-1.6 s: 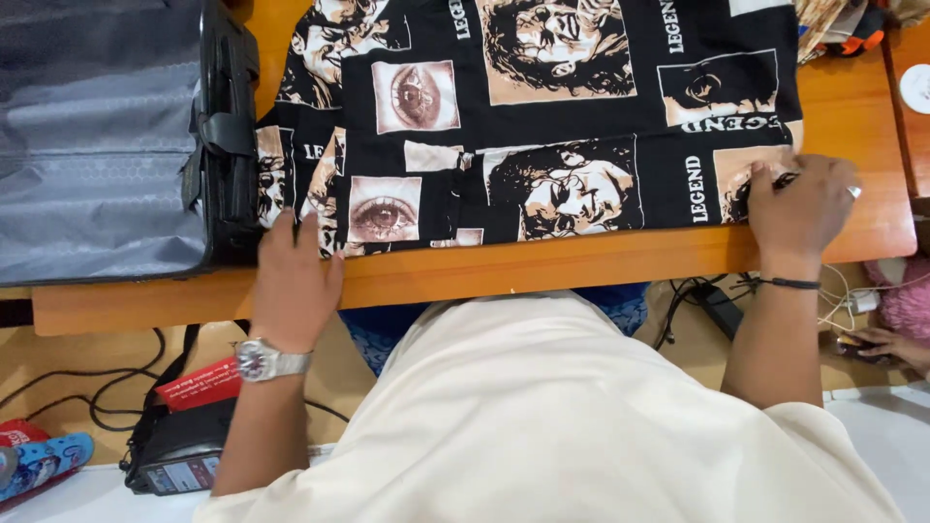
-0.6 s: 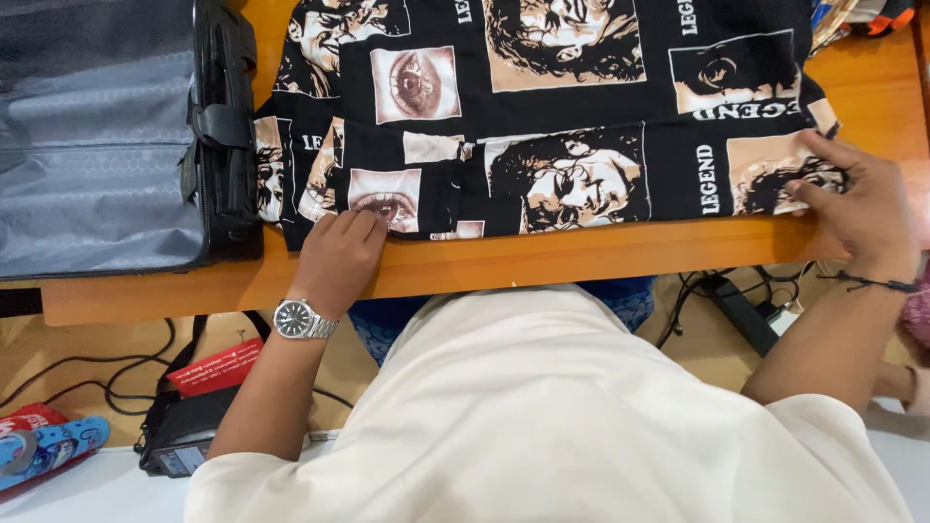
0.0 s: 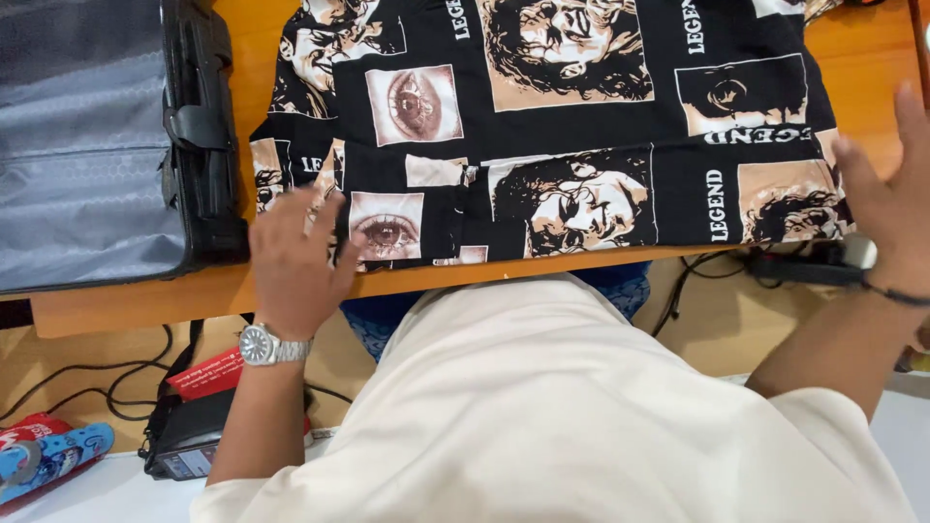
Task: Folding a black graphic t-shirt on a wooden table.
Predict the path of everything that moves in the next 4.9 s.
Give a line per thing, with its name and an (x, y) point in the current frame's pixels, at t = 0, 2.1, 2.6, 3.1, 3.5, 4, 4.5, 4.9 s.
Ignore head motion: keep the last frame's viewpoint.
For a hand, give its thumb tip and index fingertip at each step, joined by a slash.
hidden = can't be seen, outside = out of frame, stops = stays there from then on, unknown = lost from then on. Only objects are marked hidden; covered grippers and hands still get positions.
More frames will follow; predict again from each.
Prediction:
black graphic t-shirt: (549, 134) (549, 109) (525, 136) (527, 154) (533, 156) (535, 152) stops
right hand: (823, 149)/(890, 101) outside (778, 110)/(769, 98) (808, 121)/(788, 110) (809, 136)/(789, 126) (819, 144)/(799, 127) (811, 112)/(815, 83) (713, 112)/(762, 57)

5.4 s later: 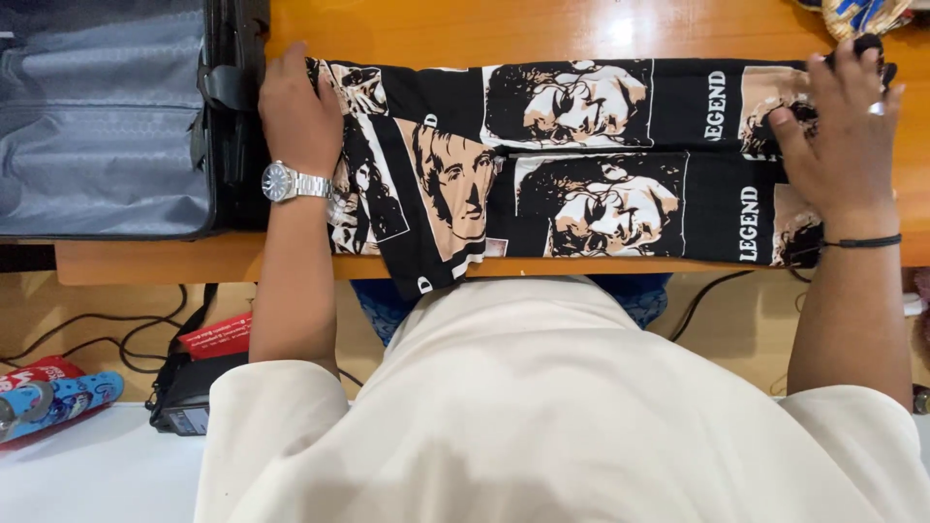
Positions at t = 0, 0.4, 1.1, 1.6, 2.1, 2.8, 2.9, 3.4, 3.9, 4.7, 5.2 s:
black graphic t-shirt: (584, 160) (579, 153) (574, 157) (563, 169) (560, 154) (573, 84) (578, 90) (588, 80) (585, 86) (589, 82) (590, 91)
left hand: (324, 78)/(304, 47) (384, 106)/(357, 53) (434, 99)/(415, 42) (438, 164)/(416, 100) (444, 164)/(424, 101) (455, 82)/(441, 18) (454, 87)/(438, 23) (445, 101)/(426, 37) (392, 133)/(374, 117) (386, 156)/(373, 142) outside
right hand: (776, 111)/(818, 61) (755, 115)/(805, 58) (770, 89)/(802, 54) (786, 150)/(817, 149) (799, 118)/(824, 136) (824, 69)/(849, 55) (826, 80)/(860, 45) (771, 91)/(849, 33) (754, 76)/(799, 25) (482, 166)/(477, 155) outside

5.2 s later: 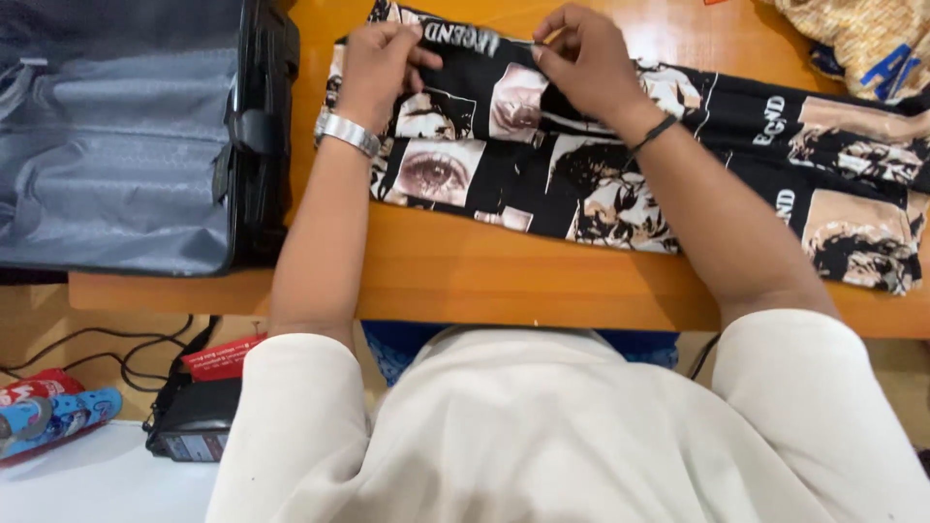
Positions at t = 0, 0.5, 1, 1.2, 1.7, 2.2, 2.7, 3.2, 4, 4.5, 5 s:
black graphic t-shirt: (610, 157) (613, 148) (600, 131) (614, 133) (626, 152) (626, 153) (632, 153) (627, 152) (622, 149) stops
left hand: (418, 35)/(427, 51) (430, 42)/(421, 48) (393, 54)/(384, 53) (396, 78)/(386, 82) (416, 124)/(400, 127) (409, 122)/(398, 120) (410, 127)/(393, 128) (537, 119)/(522, 69) stops
right hand: (535, 60)/(540, 50) (545, 60)/(554, 41) (566, 86)/(563, 86) (556, 130)/(558, 129) (547, 138)/(561, 127) (550, 140)/(560, 135) (553, 145)/(566, 137) outside outside (926, 447)/(815, 515) outside/(791, 508)

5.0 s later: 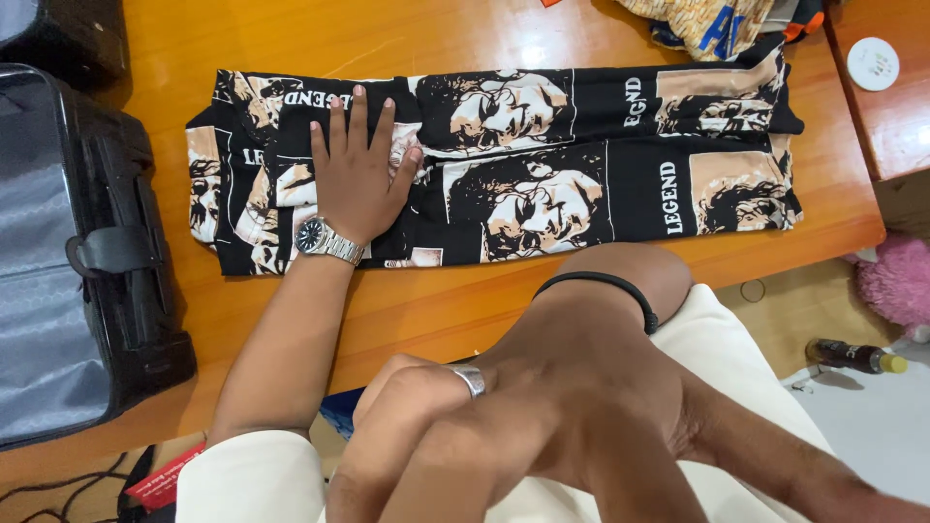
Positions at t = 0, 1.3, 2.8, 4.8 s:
black graphic t-shirt: (497, 167) (493, 167) (465, 190) hidden
left hand: (414, 151)/(386, 103) (413, 152)/(386, 105) (355, 201)/(321, 167) unknown
right hand: (792, 479)/outside (865, 483)/outside (485, 123)/(451, 64) outside

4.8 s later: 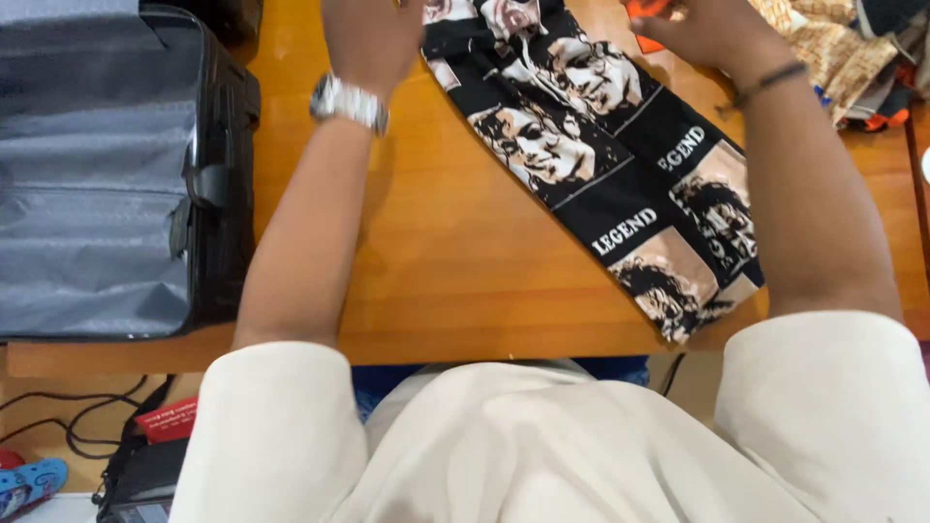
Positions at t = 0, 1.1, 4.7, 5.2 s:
black graphic t-shirt: hidden (628, 188) (527, 191) (531, 231)
right hand: (640, 30)/(655, 9) (774, 222)/(796, 210) unknown

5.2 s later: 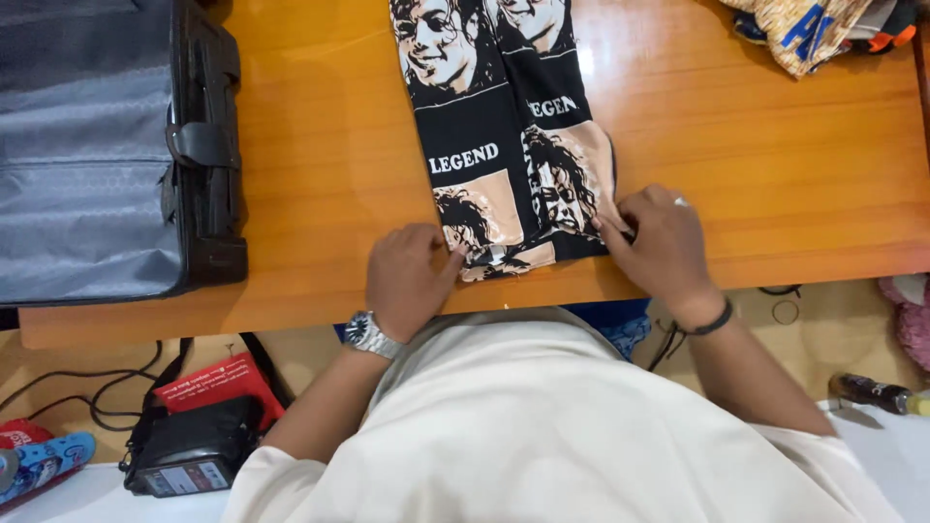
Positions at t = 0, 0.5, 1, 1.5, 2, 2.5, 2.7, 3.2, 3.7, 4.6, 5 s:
black graphic t-shirt: (506, 119) (512, 146) (507, 160) (498, 161) (494, 163) (500, 167) stops
left hand: (461, 246)/(437, 245) (479, 255)/(460, 231) (430, 273)/(429, 267) (474, 274)/(472, 245) (508, 246)/(495, 246) (518, 257)/(520, 242) (516, 290)/(518, 270) (412, 273)/(403, 258) (430, 280)/(420, 276) (497, 240)/(492, 239) (517, 168)/(545, 148)
right hand: (594, 222)/(621, 218) (598, 226)/(620, 179) (587, 260)/(588, 238) (521, 254)/(529, 224) (536, 228)/(540, 222) (542, 238)/(546, 231) (534, 245)/(536, 236) (587, 237)/(591, 222) (582, 265)/(586, 245) (517, 246)/(504, 222) (514, 247)/(488, 225)

